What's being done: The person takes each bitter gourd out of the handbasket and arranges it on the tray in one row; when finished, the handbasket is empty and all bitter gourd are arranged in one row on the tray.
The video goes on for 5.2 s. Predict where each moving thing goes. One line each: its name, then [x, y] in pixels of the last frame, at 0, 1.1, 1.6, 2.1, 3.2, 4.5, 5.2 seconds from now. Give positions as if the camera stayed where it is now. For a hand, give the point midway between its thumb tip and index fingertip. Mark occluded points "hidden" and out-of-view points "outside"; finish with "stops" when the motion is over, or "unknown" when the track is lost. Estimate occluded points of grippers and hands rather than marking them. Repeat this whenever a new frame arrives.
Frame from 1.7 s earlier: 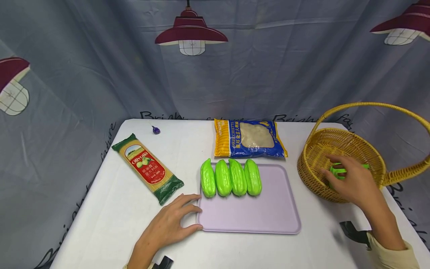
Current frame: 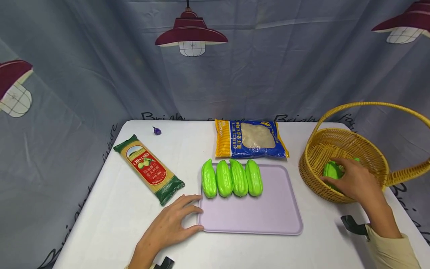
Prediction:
green bitter gourd: [333, 173] [327, 159] [311, 158] [290, 160] [270, 173] [269, 178] [271, 179]
right hand: [332, 170] [332, 157] [317, 157] [294, 159] [273, 170] [273, 172] [298, 167]

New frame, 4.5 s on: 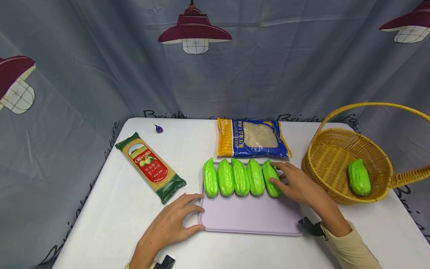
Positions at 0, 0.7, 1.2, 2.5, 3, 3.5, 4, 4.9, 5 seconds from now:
green bitter gourd: [359, 178] [359, 178] [359, 178] [358, 174] [349, 173] [342, 167] [337, 170] [337, 160] [332, 161]
right hand: [275, 172] [300, 168] [322, 170] [358, 171] [353, 167] [346, 169] [341, 172] [342, 161] [337, 162]

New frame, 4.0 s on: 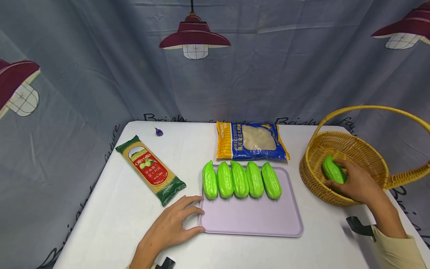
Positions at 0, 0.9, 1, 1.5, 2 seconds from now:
green bitter gourd: [334, 171] [334, 162] [328, 162] [302, 169] [288, 177]
right hand: [338, 174] [339, 163] [334, 163] [307, 171] [293, 177]

